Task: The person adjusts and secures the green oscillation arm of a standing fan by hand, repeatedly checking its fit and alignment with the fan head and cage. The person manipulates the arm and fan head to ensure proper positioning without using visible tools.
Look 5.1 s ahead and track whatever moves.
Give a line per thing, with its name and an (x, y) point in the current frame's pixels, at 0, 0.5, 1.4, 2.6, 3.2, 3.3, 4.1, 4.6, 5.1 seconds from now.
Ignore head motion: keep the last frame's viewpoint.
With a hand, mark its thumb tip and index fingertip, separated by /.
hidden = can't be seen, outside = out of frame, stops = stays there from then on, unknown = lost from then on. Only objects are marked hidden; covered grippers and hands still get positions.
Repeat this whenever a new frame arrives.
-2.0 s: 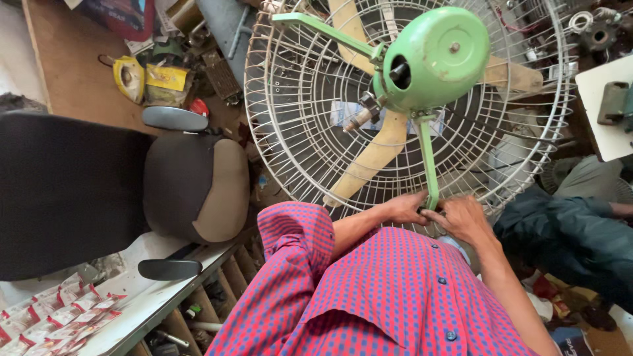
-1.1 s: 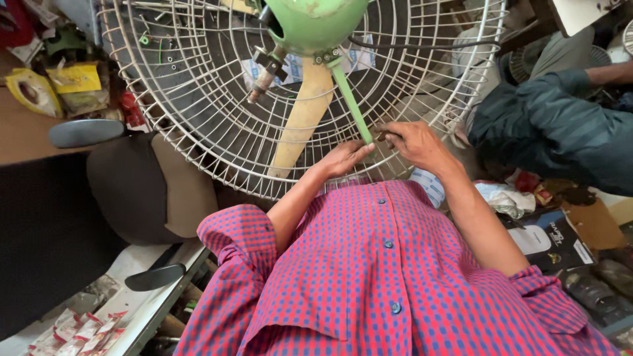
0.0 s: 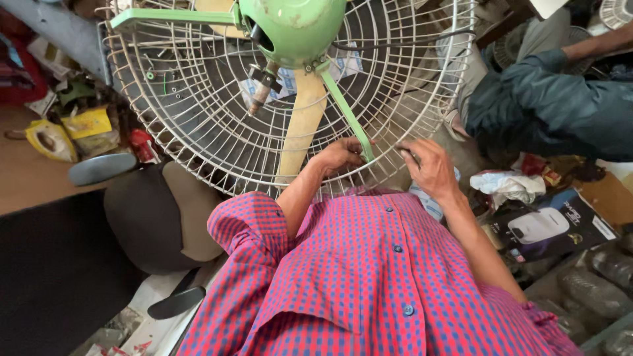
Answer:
green fan with wire cage: (293, 47) (293, 51) (299, 50) (313, 28) (313, 31) (313, 31) (300, 48) (289, 51) (277, 57)
left hand: (359, 164)/(374, 143) (351, 170)/(363, 154) (359, 163)/(365, 136) (384, 147)/(376, 123) (384, 149)/(380, 122) (384, 149)/(381, 124) (371, 159)/(371, 135) (366, 158)/(373, 145) (361, 158)/(354, 158)
right hand: (402, 154)/(399, 146) (406, 194)/(405, 185) (378, 147)/(377, 142) (370, 144)/(363, 152) (373, 143)/(362, 147) (373, 142)/(361, 149) (383, 129)/(379, 123) (394, 166)/(392, 156) (372, 177)/(371, 158)

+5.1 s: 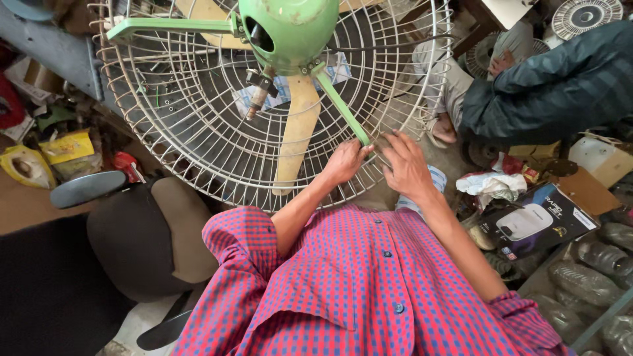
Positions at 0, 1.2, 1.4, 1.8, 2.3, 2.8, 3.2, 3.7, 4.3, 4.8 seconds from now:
green fan with wire cage: (285, 54) (303, 43) (308, 37) (307, 40) (312, 54) (309, 55) (310, 47) (310, 55) (308, 50) (314, 50)
left hand: (371, 148)/(362, 150) (386, 144)/(377, 144) (392, 141)/(380, 146) (402, 162)/(380, 134) (397, 167)/(385, 133) (396, 170)/(386, 160) (396, 173)/(385, 160) (392, 171)/(387, 161) (387, 175)/(382, 161) (392, 173)/(388, 157)
right hand: (383, 166)/(381, 147) (358, 105)/(350, 117) (363, 93)/(356, 109) (364, 86)/(359, 103) (360, 85)/(357, 103) (359, 84)/(354, 101) (358, 85)/(354, 103) (356, 81)/(353, 101) (371, 106)/(359, 118) (378, 107)/(380, 129)

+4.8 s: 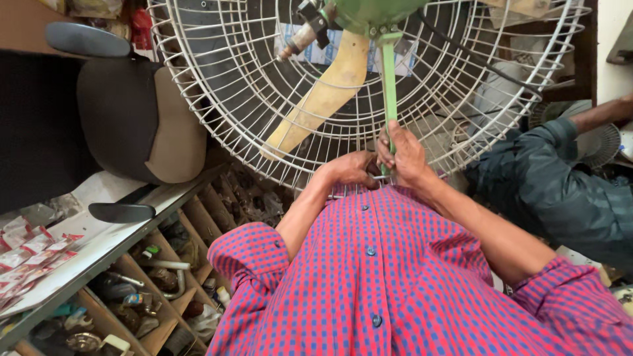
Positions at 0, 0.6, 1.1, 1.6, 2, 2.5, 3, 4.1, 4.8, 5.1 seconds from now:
left hand: (372, 188)/(378, 170) (375, 189)/(381, 166) (374, 188)/(379, 165) (376, 155)/(382, 150) (364, 150)/(375, 148) (369, 177)/(362, 162) (378, 157)/(372, 137) (376, 168)/(365, 154) (377, 152)/(375, 146) (378, 153)/(382, 153)
right hand: (395, 122)/(385, 143) (399, 121)/(388, 144) (393, 123)/(383, 142) (390, 121)/(379, 138) (376, 136)/(368, 153) (376, 132)/(367, 149) (379, 126)/(369, 142) (379, 133)/(369, 141) (412, 180)/(414, 176) (393, 196)/(396, 190)

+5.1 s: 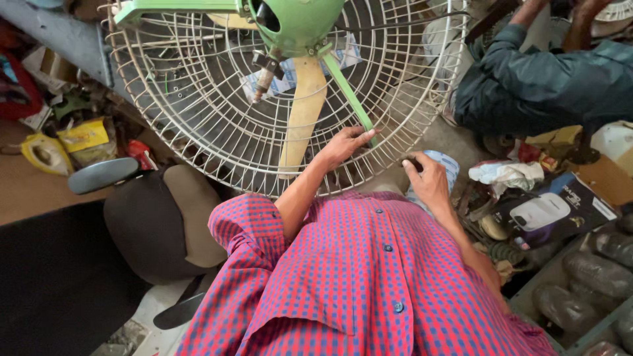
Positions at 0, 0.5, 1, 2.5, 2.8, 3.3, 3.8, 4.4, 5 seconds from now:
green fan with wire cage: (295, 40) (293, 39) (287, 36) (298, 28) (311, 16) outside outside stops
left hand: (373, 134)/(377, 133) (372, 133)/(376, 136) (365, 133)/(370, 134) (371, 140)/(360, 126) (360, 86)/(351, 72) (345, 39)/(326, 37) (341, 36)/(325, 35) (341, 40)/(324, 36) (342, 43)/(324, 38)
right hand: (406, 161)/(407, 155) (394, 171)/(395, 166) (394, 174)/(395, 170) (366, 71)/(363, 64) (363, 37)/(354, 32) (357, 32)/(348, 30) (363, 16)/(360, 4) (361, 32)/(358, 6) (356, 36)/(360, 4)

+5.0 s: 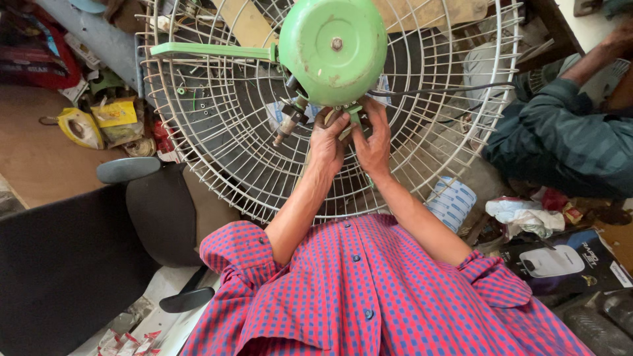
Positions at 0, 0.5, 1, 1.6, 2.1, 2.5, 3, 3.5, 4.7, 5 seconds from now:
right hand: (355, 122)/(361, 97) (356, 121)/(360, 97) (354, 121)/(361, 96) (353, 120)/(363, 97) (356, 119)/(364, 99) (357, 118)/(362, 99) (354, 119)/(358, 98) (350, 118)/(357, 100) (353, 119)/(356, 99) (372, 136)/(374, 117)

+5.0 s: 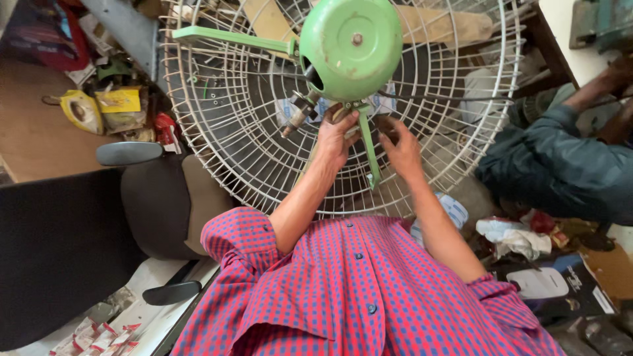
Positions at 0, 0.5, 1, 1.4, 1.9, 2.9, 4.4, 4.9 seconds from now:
green fan with wire cage: (344, 69) (348, 83) (337, 90) (326, 90) (321, 94) (321, 93) (311, 97) (310, 97)
left hand: (355, 114)/(344, 102) (358, 135)/(349, 117) (372, 196)/(369, 173) (359, 201)/(369, 180) (357, 201)/(369, 182) (365, 204)/(369, 178) (361, 189)/(366, 172) (363, 185)/(363, 168)
right hand: (382, 137)/(385, 118) (388, 192)/(380, 176) (395, 188)/(388, 182) (386, 190)/(378, 184) (377, 190)/(370, 183) (371, 203)/(375, 189) (366, 194)/(366, 181) (363, 193)/(365, 182)

